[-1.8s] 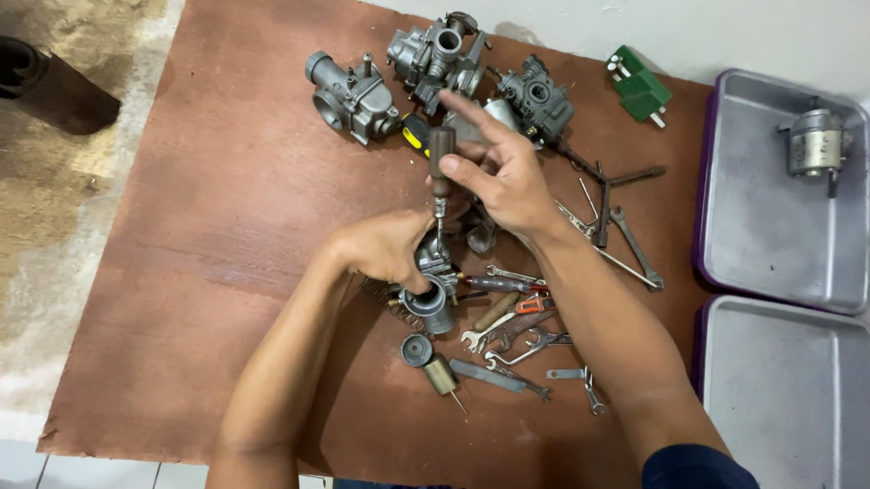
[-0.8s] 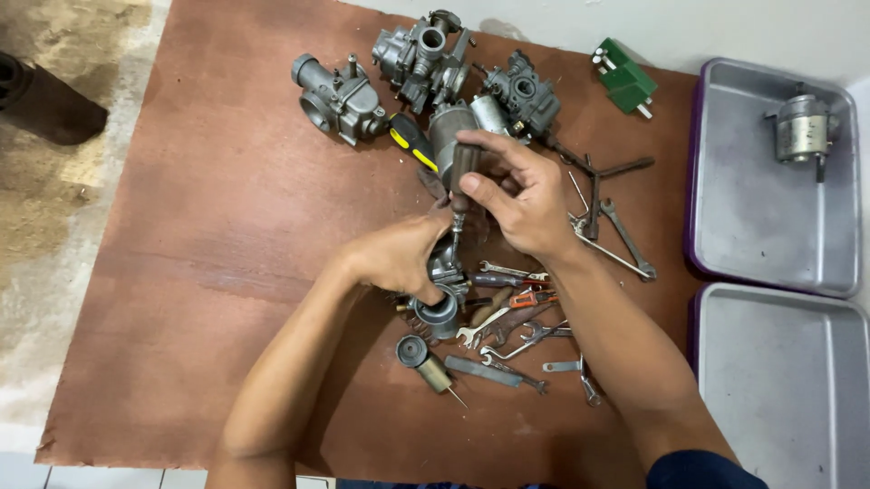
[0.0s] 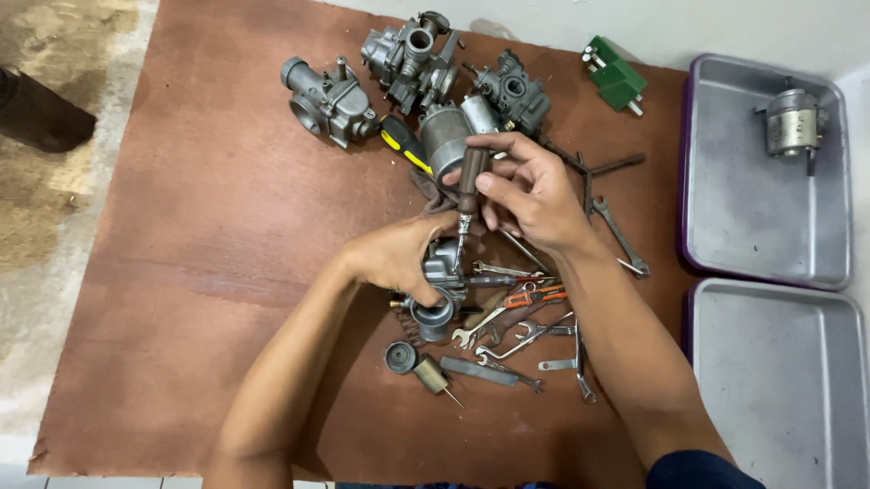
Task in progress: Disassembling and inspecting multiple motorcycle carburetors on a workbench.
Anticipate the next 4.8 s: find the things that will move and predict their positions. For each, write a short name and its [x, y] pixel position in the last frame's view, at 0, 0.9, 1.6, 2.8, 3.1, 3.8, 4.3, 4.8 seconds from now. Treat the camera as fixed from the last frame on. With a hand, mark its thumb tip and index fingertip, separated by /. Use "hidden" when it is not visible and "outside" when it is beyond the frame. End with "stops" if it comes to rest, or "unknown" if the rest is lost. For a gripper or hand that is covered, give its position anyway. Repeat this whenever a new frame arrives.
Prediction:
grey metal carburetor body: [436, 291] [438, 292] [437, 292] [436, 296] [437, 296] [430, 286] [426, 287] [416, 275]
brown-handled screwdriver: [468, 201] [458, 207] [464, 209] [464, 213] [458, 214] [496, 197] [472, 263] [475, 279]
left hand: [442, 312]/[462, 234] [439, 313]/[462, 254] [442, 308]/[469, 249] [439, 313]/[471, 250] [444, 315]/[468, 257] [431, 298]/[470, 227] [426, 297]/[451, 199] [416, 213]/[429, 202]
right hand: [480, 179]/[472, 140] [459, 182]/[453, 142] [485, 175]/[467, 146] [467, 185]/[459, 148] [468, 187]/[454, 149] [491, 176]/[484, 138] [455, 279]/[439, 252] [448, 286]/[456, 267]

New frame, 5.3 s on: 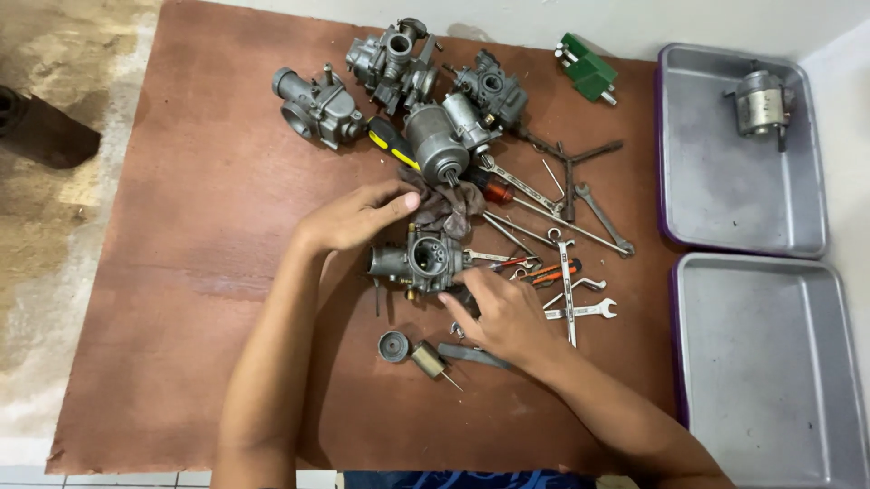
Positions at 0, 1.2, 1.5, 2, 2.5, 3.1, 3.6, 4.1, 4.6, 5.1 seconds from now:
grey metal carburetor body: [419, 262] [437, 261] stops
brown-handled screwdriver: [466, 299] [518, 283] [514, 295] [515, 284] [507, 287] [498, 286] stops
left hand: [415, 201]/[419, 200] [412, 299]/[448, 231] [410, 300]/[446, 231] [413, 299]/[447, 229] [413, 299]/[448, 228] [409, 296]/[451, 227] stops
right hand: [445, 298]/[455, 280] [517, 297]/[526, 272] [520, 302]/[514, 287] [513, 293]/[509, 275] [504, 292]/[502, 279] [499, 291]/[491, 277] [494, 300]/[485, 296] [495, 292]/[489, 277] [489, 299]/[486, 298] [493, 291]/[494, 277]

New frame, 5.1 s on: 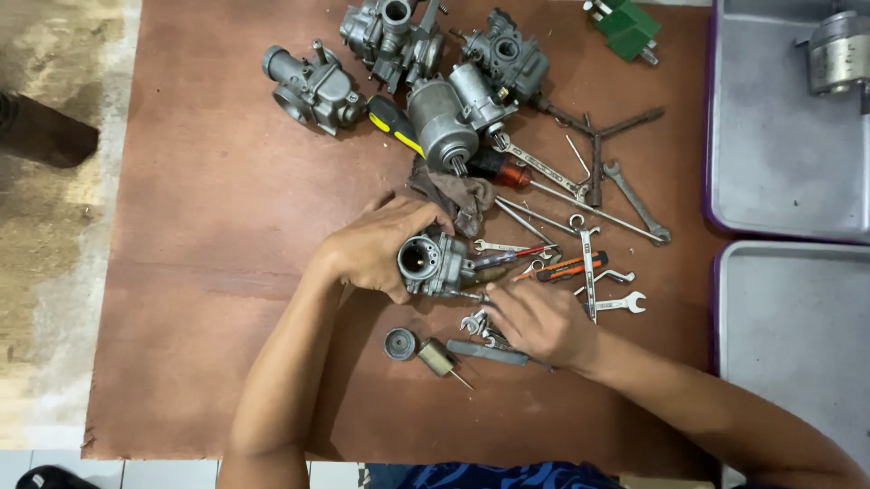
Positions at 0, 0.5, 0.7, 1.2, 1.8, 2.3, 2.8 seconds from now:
brown-handled screwdriver: [488, 300] [488, 307] [489, 309] [487, 303] [490, 304] [496, 301] [500, 280]
right hand: [488, 303]/[488, 288] [481, 312]/[477, 296] [484, 314]/[474, 306] [486, 309]/[485, 290] [482, 308]/[477, 298] [490, 306]/[485, 294] [467, 305]/[487, 260]

